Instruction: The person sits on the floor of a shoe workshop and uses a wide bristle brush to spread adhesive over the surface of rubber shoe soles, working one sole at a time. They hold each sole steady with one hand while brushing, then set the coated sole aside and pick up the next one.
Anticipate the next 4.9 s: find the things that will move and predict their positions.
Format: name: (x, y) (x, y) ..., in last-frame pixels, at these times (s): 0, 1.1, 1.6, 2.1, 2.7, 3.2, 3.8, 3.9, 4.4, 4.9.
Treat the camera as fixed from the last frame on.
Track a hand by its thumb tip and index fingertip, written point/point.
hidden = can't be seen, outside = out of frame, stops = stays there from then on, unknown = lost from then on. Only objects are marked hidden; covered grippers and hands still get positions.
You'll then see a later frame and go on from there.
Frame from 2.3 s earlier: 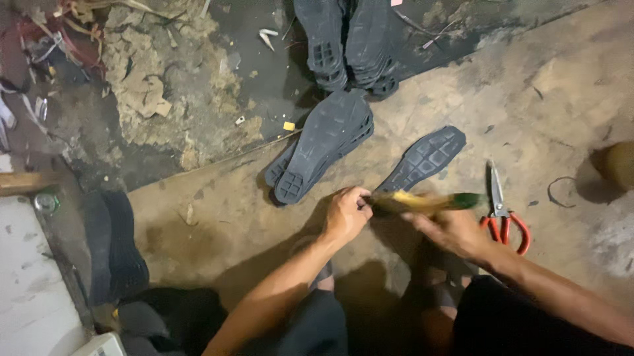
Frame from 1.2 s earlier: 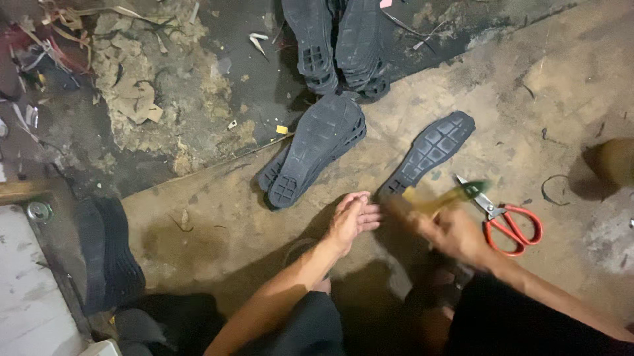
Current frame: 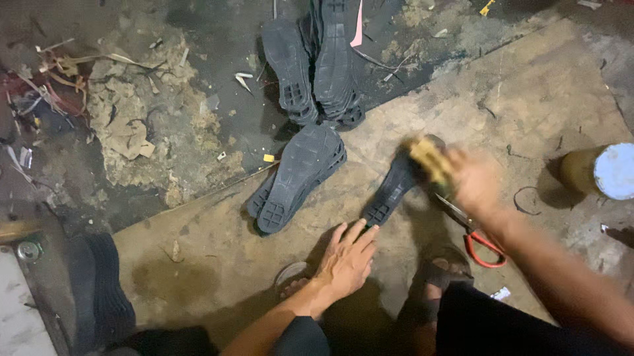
wide yellow brush with green tip: (432, 163) (558, 174) (546, 177) (497, 114) (398, 268) (396, 235) (403, 217) (374, 283) (435, 185) (425, 174)
black rubber shoe sole: (398, 182) (456, 183) (401, 186) (401, 183) (402, 184) (373, 177) (375, 185) (371, 187) (323, 216) (277, 249)
left hand: (367, 264)/(372, 248) (391, 203)/(401, 182) (362, 257)/(362, 236) (371, 252)/(369, 227) (375, 238)/(379, 211) (339, 223)/(343, 213) (335, 225)/(338, 216) (330, 226)/(334, 217) (281, 252)/(284, 241) (236, 257)/(221, 243)
right hand: (447, 178)/(441, 162) (535, 175)/(532, 179) (512, 183)/(510, 191) (464, 140)/(467, 134) (395, 285)/(393, 274) (386, 257)/(391, 257) (403, 229)/(399, 221) (394, 273)/(391, 265) (429, 203)/(425, 194) (425, 194)/(421, 191)

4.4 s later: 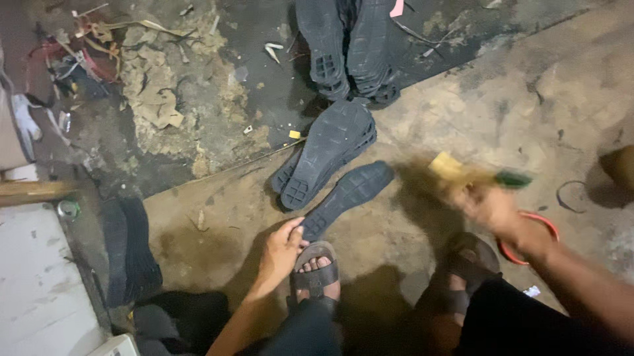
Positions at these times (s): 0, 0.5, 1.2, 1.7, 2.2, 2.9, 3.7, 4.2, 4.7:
wide yellow brush with green tip: (464, 173) (455, 160) (526, 133) (409, 216) (417, 225) (413, 233) (416, 230) (436, 182) (443, 260)
black rubber shoe sole: (344, 197) (295, 226) (290, 227) stops
black rubber shoe sole: (325, 151) (325, 151) (378, 160) (414, 181) (421, 177) (421, 177) (425, 175) (420, 182) (424, 174)
left hand: (299, 230)/(302, 220) (256, 231)/(241, 216) (356, 219)/(346, 190) (377, 250)/(382, 228) (375, 230)/(369, 212) (368, 223)/(373, 210) (389, 258)/(389, 236) (381, 264)/(386, 243) (393, 230)/(400, 202)
right hand: (455, 191)/(452, 182) (453, 182)/(448, 178) (504, 142)/(510, 127) (419, 224)/(413, 211) (416, 233)/(424, 231) (417, 245)/(424, 244) (421, 241)/(419, 234) (452, 186)/(449, 175) (429, 269)/(432, 261)

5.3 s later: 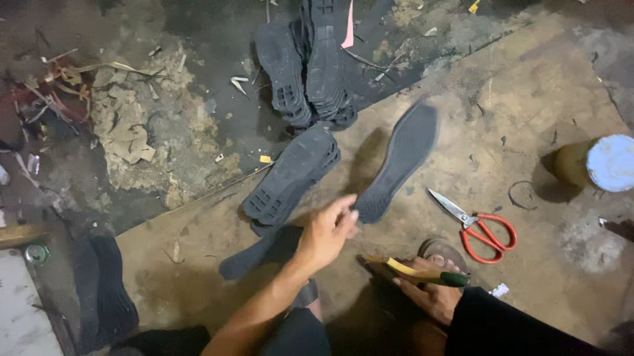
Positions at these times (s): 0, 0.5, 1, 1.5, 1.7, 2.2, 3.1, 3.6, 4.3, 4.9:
wide yellow brush with green tip: (409, 271) (419, 206) (383, 196) (395, 238) (429, 216) (410, 195) (480, 138) (442, 114) (464, 139) (432, 206)
black rubber shoe sole: (399, 161) (389, 167) (392, 164) (389, 169) (389, 167) (390, 167) (369, 172) (364, 184) (274, 251) (268, 254)
left hand: (352, 213)/(353, 194) (359, 254)/(367, 232) (360, 256)/(358, 247) (350, 222)/(348, 205) (363, 229)/(360, 209) (371, 243)/(376, 221) (340, 216)/(343, 203) (334, 228)/(338, 215) (250, 283)/(242, 256) (260, 285)/(259, 259)
right hand: (400, 284)/(404, 272) (410, 223)/(406, 213) (404, 189)/(393, 178) (401, 255)/(400, 252) (416, 236)/(417, 234) (424, 217)/(417, 207) (450, 152)/(451, 159) (428, 141)/(429, 138) (455, 152)/(462, 148) (438, 201)/(426, 206)

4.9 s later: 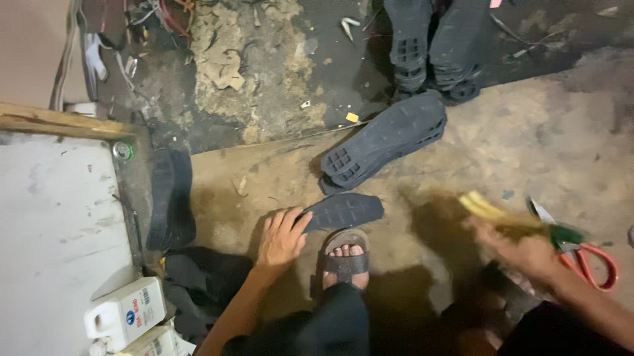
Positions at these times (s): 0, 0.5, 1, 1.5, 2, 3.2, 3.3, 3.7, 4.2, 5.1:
wide yellow brush with green tip: (500, 216) (604, 132) (602, 180) (499, 151) (437, 242) (514, 150) (583, 112) (460, 222) (436, 254) (610, 192)
black rubber shoe sole: (382, 137) (382, 137) (451, 178) (444, 187) (451, 180) (462, 177) (466, 174) (472, 174) (472, 174) (476, 166)
left hand: (303, 238)/(309, 214) (331, 198)/(324, 169) (422, 224)/(419, 198) (400, 255)/(409, 238) (393, 226)/(395, 213) (406, 255)/(413, 238) (404, 256)/(411, 238) (405, 221)/(401, 195) (397, 209)/(400, 193) (449, 215)/(459, 195)
right hand: (511, 213)/(491, 213) (583, 144)/(575, 146) (570, 181)/(569, 190) (488, 166)/(498, 169) (442, 245)/(441, 240) (514, 175)/(505, 156) (561, 137)/(563, 127) (451, 248)/(452, 245) (443, 277)/(439, 259) (578, 193)/(587, 188)

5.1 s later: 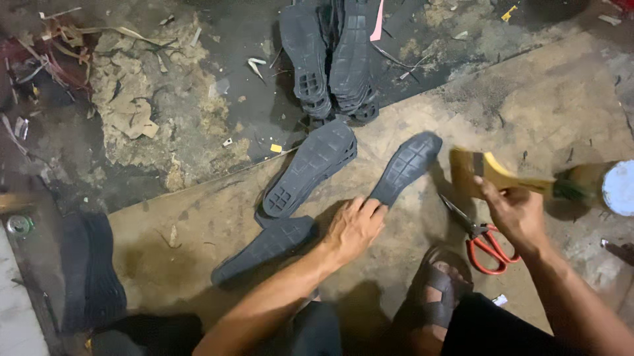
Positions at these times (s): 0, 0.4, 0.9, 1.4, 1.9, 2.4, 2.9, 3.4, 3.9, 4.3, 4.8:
wide yellow brush with green tip: (503, 177) (548, 187) (440, 208) (424, 187) (392, 270) (460, 197) (396, 189) (400, 228) (385, 242) (390, 222) (391, 242)
black rubber shoe sole: (399, 174) (443, 169) (398, 188) (400, 187) (404, 185) (374, 190) (378, 193) (363, 183) (369, 181) (375, 193) (366, 190)
left hand: (386, 223)/(389, 203) (373, 209)/(378, 192) (358, 267)/(370, 244) (356, 237)/(351, 216) (374, 237)/(380, 213) (337, 226)/(340, 215) (343, 234)/(347, 221) (327, 225)/(329, 211) (336, 228)/(338, 214) (341, 236)/(346, 223) (334, 231)/(330, 209)
right hand: (482, 183)/(488, 177) (521, 186)/(518, 198) (433, 218)/(432, 214) (429, 207)/(427, 193) (398, 287)/(397, 278) (431, 212)/(430, 203) (402, 198)/(401, 192) (400, 237)/(395, 227) (408, 257)/(391, 235) (400, 240)/(400, 234) (401, 257)/(398, 247)

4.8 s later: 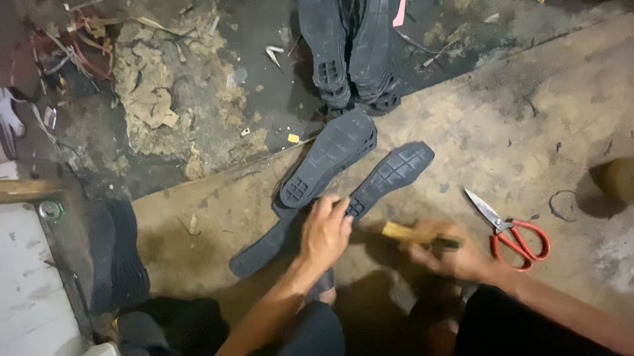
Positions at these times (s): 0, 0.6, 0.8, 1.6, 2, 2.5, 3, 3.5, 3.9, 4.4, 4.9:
wide yellow brush with green tip: (408, 234) (414, 200) (479, 146) (493, 166) (405, 222) (516, 122) (432, 225) (441, 157) (405, 184) (414, 219) (433, 219)
black rubber shoe sole: (384, 182) (395, 189) (391, 200) (302, 236) (282, 239) (275, 247) stops
black rubber shoe sole: (327, 156) (327, 156) (327, 156) (327, 156) (327, 156) (327, 156) (376, 170) (391, 189) (395, 186) (411, 174) (411, 174)
left hand: (349, 222)/(346, 201) (364, 235)/(363, 215) (361, 239)/(359, 220) (279, 279)/(283, 256) (267, 273)/(263, 241) (287, 237)/(277, 209) (350, 223)/(346, 202) (370, 261)/(374, 250) (372, 258)/(372, 251) (365, 227)/(357, 209) (364, 224)/(356, 207)
right hand: (417, 250)/(415, 240) (423, 208)/(425, 197) (470, 156)/(470, 150) (476, 175)/(479, 172) (405, 237)/(397, 218) (496, 138)/(490, 134) (431, 242)/(435, 240) (434, 175)/(426, 157) (417, 195)/(419, 189) (406, 223)/(412, 224) (418, 246)/(419, 244)

